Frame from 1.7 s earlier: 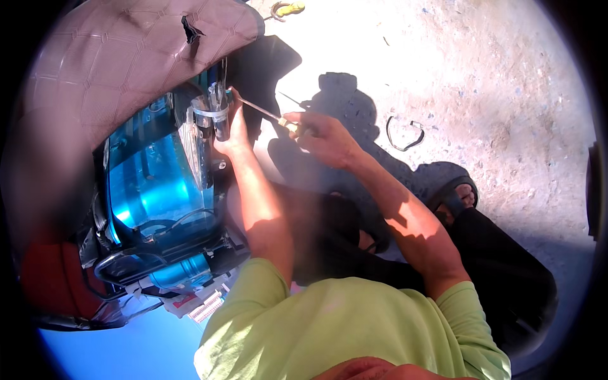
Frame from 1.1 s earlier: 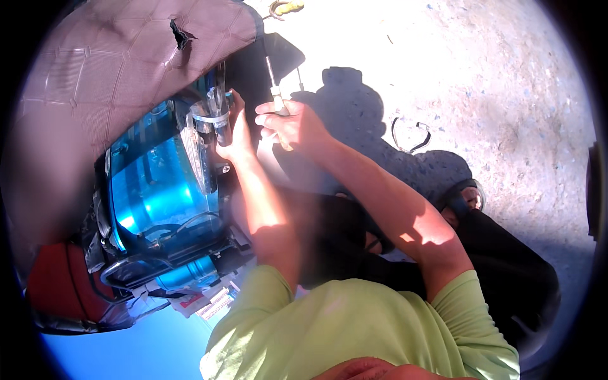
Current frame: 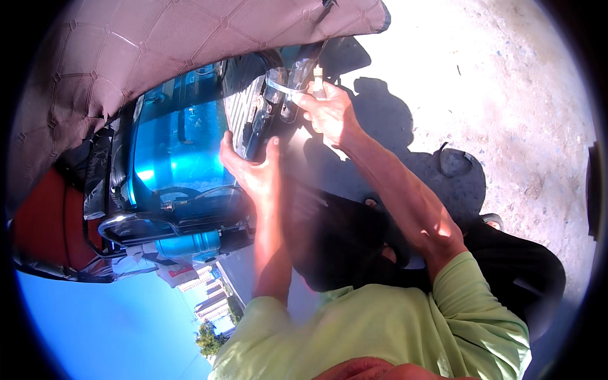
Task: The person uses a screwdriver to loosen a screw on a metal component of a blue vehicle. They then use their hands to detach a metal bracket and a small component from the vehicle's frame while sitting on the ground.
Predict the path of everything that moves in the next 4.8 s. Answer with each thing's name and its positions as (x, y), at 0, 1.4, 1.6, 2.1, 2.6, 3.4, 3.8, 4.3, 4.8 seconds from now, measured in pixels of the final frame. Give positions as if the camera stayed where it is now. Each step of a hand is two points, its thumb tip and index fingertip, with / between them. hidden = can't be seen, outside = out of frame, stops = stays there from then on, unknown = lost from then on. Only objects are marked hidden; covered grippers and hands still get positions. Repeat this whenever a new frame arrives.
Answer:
screwdriver with yellow and black handle: (318, 76) (307, 82) (314, 87) (333, 112) (345, 121) (338, 132) (337, 133) stops
silver metal hose clamp: (285, 89) (274, 101) (272, 105) (277, 97) stops
left hand: (275, 139)/(228, 135) (281, 116)/(250, 85) stops
right hand: (295, 97)/(298, 93) (287, 110)/(289, 97) (297, 107)/(296, 104) (343, 143)/(343, 107) (362, 155)/(354, 121) (356, 166)/(349, 129) (349, 171)/(347, 132) (346, 169)/(344, 131) (348, 160)/(348, 148)

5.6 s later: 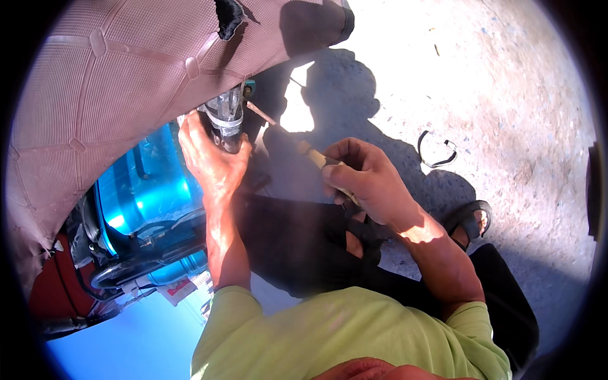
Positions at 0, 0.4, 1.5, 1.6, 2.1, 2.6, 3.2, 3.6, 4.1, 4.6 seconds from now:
screwdriver with yellow and black handle: (303, 147) (304, 149) (306, 143) (307, 145) (307, 140) (318, 122) (305, 146) stops
right hand: (330, 169)/(325, 161) (332, 158)/(315, 156) (332, 164)/(322, 141) (332, 160)/(319, 144) (328, 163)/(328, 146) (339, 141)/(333, 130) (330, 170)/(325, 148) (333, 170)/(327, 147) (330, 169)/(326, 146) (321, 167)/(321, 152)

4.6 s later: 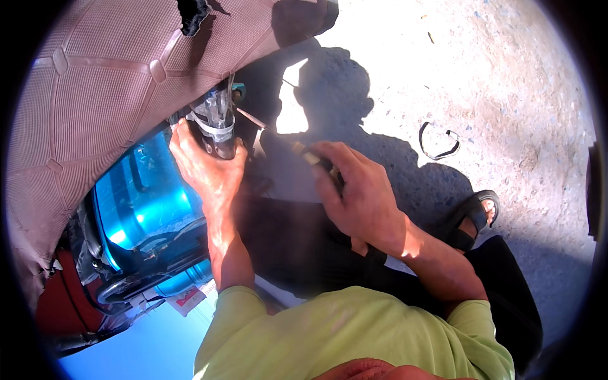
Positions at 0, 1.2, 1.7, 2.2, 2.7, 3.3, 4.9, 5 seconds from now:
screwdriver with yellow and black handle: (298, 148) (297, 146) (293, 151) (294, 148) (299, 142) (299, 137) (293, 128) (294, 123)
left hand: (233, 141)/(183, 117) (232, 142)/(183, 119) (232, 141)/(183, 119) (234, 140)/(183, 117) (233, 142)/(182, 119) (232, 141)/(182, 119) (248, 137)/(192, 118) (245, 144)/(186, 124)
right hand: (319, 169)/(318, 152) (324, 169)/(313, 156) (324, 158)/(301, 161) (313, 172)/(308, 149) (324, 157)/(317, 150) (329, 160)/(321, 146) (312, 150)/(311, 143) (313, 145)/(311, 138)

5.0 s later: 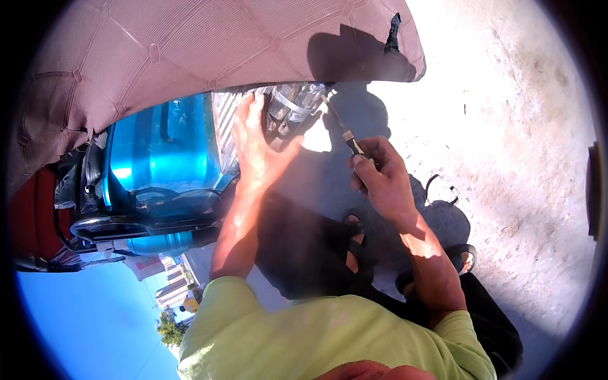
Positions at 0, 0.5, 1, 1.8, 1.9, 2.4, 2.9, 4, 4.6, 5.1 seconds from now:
screwdriver with yellow and black handle: (348, 136) (396, 143) (414, 134) (376, 78) (374, 75) (381, 64) (381, 74) (371, 71) (377, 84) (366, 140)
left hand: (293, 136)/(258, 95) (251, 130)/(289, 141) (268, 111)/(306, 106) (273, 97)/(314, 96) (275, 94)/(316, 94) (273, 91)/(316, 99) (274, 103)/(315, 116) (278, 99)/(301, 109) (273, 103)/(303, 118) (259, 105)/(289, 124)
right hand: (357, 159)/(355, 153) (406, 159)/(407, 163) (400, 144)/(404, 149) (354, 38)/(353, 58) (352, 36)/(356, 56) (362, 35)/(359, 46) (353, 47)/(356, 66) (343, 29)/(351, 53) (337, 34)/(343, 57) (354, 160)/(353, 161)

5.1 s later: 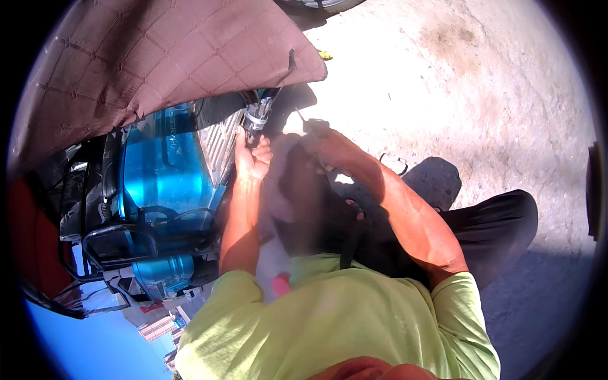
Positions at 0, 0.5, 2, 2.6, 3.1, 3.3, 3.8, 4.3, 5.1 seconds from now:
screwdriver with yellow and black handle: (310, 129) (289, 147) (289, 142) (287, 143) (288, 142) (287, 142) (294, 138) stops
right hand: (304, 143)/(306, 147) (296, 165)/(296, 148) (297, 160)/(297, 145) (294, 162)/(295, 146) (295, 160)/(295, 142) (295, 159)/(296, 143) (303, 142)/(292, 142) (308, 152)/(308, 144) (303, 147)/(298, 145)

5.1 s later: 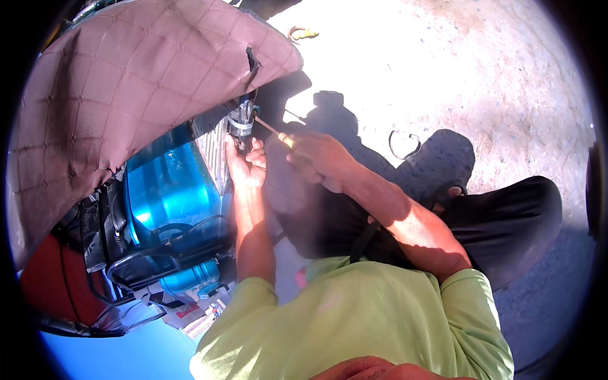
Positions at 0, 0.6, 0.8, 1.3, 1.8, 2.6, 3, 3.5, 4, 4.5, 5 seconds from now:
right hand: (297, 147)/(292, 144) (301, 146)/(296, 137) (307, 137)/(299, 141) (299, 153)/(296, 147) (300, 155)/(296, 139) (301, 149)/(299, 137) (304, 134)/(298, 143) (297, 147)/(295, 143) (301, 146)/(301, 143) (305, 137)/(298, 146) (299, 141)/(297, 138)

